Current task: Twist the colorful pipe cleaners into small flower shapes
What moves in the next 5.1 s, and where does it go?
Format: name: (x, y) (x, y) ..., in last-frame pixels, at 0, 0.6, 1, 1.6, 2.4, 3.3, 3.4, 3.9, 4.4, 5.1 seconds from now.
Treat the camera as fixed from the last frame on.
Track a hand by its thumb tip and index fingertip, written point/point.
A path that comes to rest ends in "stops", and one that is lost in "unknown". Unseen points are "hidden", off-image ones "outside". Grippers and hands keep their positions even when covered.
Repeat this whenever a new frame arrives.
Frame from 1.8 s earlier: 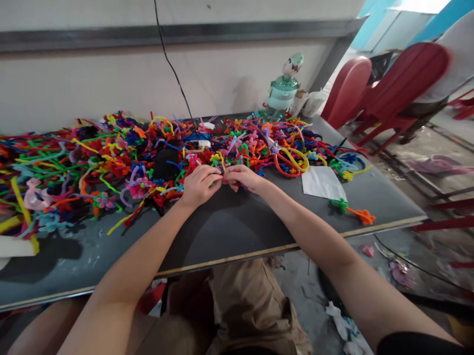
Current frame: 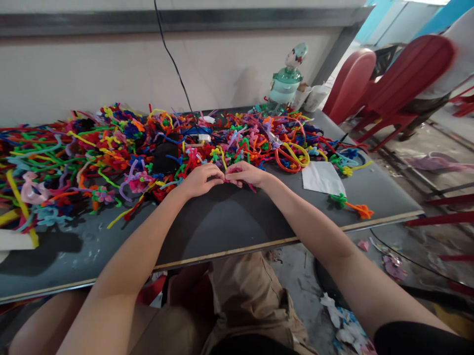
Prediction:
pink pipe cleaner flower: (225, 178) (225, 179) (224, 172) (223, 168) (224, 168) (221, 167) (219, 165) (219, 167) (218, 164) (222, 165)
left hand: (225, 181)/(224, 183) (224, 180)/(223, 182) (220, 173)/(220, 171) (221, 167)/(219, 172) (226, 165)/(221, 170) (220, 164)/(218, 167) (216, 162)/(218, 163) stops
right hand: (223, 180)/(226, 181) (220, 181)/(224, 182) (221, 171)/(223, 174) (224, 169)/(220, 172) (222, 171)/(228, 177) (217, 167)/(222, 174) (218, 165)/(223, 173) (217, 162)/(220, 176) (218, 167)/(219, 172) (228, 164)/(222, 165)

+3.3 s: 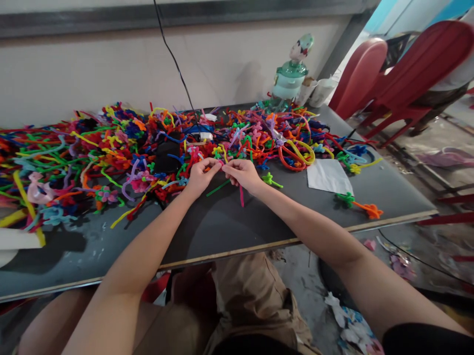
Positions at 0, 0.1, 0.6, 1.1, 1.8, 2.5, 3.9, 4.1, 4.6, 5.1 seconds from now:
left hand: (222, 163)/(220, 166) (218, 161)/(220, 161) (219, 162)/(218, 165) (218, 162)/(218, 162) (219, 162)/(219, 162) (229, 174)/(224, 178) (226, 169)/(225, 162) (226, 167)/(225, 160) (226, 172)/(216, 165) (224, 171)/(219, 167)
right hand: (219, 166)/(225, 173) (220, 164)/(225, 171) (220, 161)/(222, 174) (220, 166)/(221, 171) (230, 163)/(224, 163) (229, 162)/(224, 165) (228, 166)/(229, 176) (227, 165)/(229, 174) (226, 170)/(228, 179) (225, 169)/(229, 178)

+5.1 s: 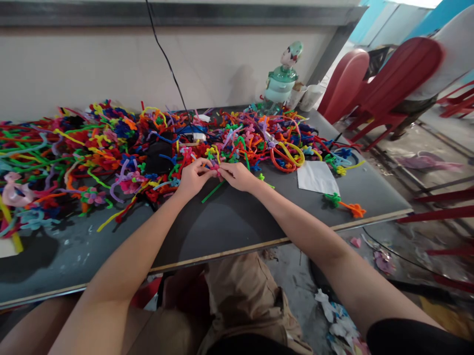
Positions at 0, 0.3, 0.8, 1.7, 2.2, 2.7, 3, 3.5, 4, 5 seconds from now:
pink pipe cleaner flower: (217, 171) (218, 169) (218, 167) (216, 164) (214, 170) (215, 166) (215, 164) (213, 162) (212, 167) (224, 178)
left hand: (217, 172)/(212, 168) (218, 169)/(212, 171) (216, 167)/(215, 163) (212, 165)/(213, 168) (211, 168)/(216, 165) (211, 167)/(214, 162) (214, 167)/(214, 165) (213, 164)/(212, 162) (208, 164)/(211, 162) (218, 180)/(218, 181)
right hand: (218, 171)/(222, 180) (218, 170)/(221, 179) (217, 170)/(220, 178) (215, 164)/(217, 171) (213, 170)/(215, 175) (215, 166)/(217, 172) (214, 165)/(214, 168) (213, 166)/(211, 164) (212, 167)/(213, 171) (222, 187)/(225, 185)

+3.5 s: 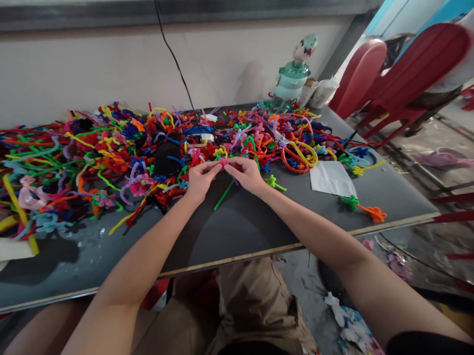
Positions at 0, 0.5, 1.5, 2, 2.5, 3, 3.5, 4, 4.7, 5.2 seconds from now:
pink pipe cleaner flower: (223, 163) (222, 168) (234, 180) (228, 175) (231, 179) (226, 174) (228, 168) (227, 170) (223, 170) (224, 173)
left hand: (222, 165)/(221, 163) (218, 165)/(220, 162) (227, 182)/(227, 182) (223, 171)/(225, 172) (225, 178)/(227, 177) (228, 170)/(224, 177) (228, 167)/(225, 175) (224, 168)/(223, 173) (220, 167)/(220, 170) (178, 152)/(158, 151)
right hand: (223, 167)/(221, 165) (222, 168)/(222, 172) (232, 189)/(235, 186) (228, 175)/(231, 178) (230, 181)/(231, 183) (227, 175)/(231, 178) (229, 166)/(231, 171) (228, 165)/(235, 178) (226, 169)/(226, 178) (227, 173)/(227, 178)

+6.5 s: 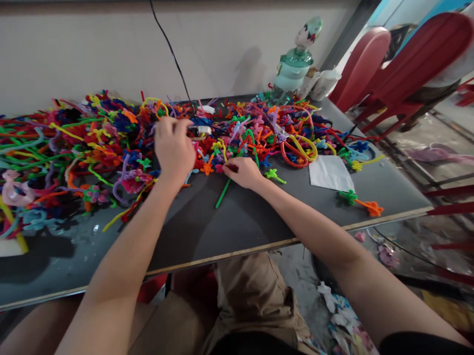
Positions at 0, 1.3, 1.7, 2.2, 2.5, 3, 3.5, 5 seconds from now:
black smartphone: hidden (164, 149) (164, 149) (167, 147) (168, 146) (169, 144) (173, 153) (171, 154)
left hand: (185, 138)/(191, 125) (206, 158)/(191, 142) (206, 158)/(188, 140) (149, 138)/(157, 150) unknown

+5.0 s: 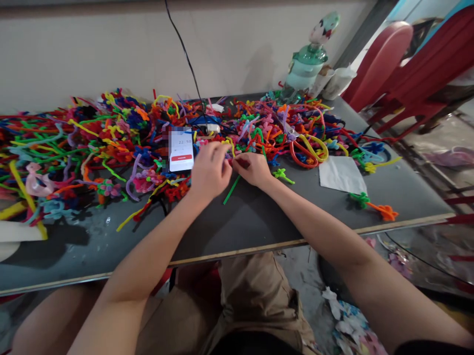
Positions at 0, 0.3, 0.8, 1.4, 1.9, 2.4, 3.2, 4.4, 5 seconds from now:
left hand: (219, 160)/(227, 145) (228, 166)/(232, 162) (228, 163)/(227, 168) (226, 165)/(225, 167) (228, 164)/(228, 162) (231, 163)/(230, 167) unknown
right hand: (232, 162)/(232, 167) (234, 163)/(231, 167) (233, 163)/(231, 167) (230, 165)/(227, 168) (231, 162)/(229, 166) (242, 153)/(234, 148) (238, 155)/(232, 156) (246, 148)/(239, 148) (244, 148)/(239, 147)

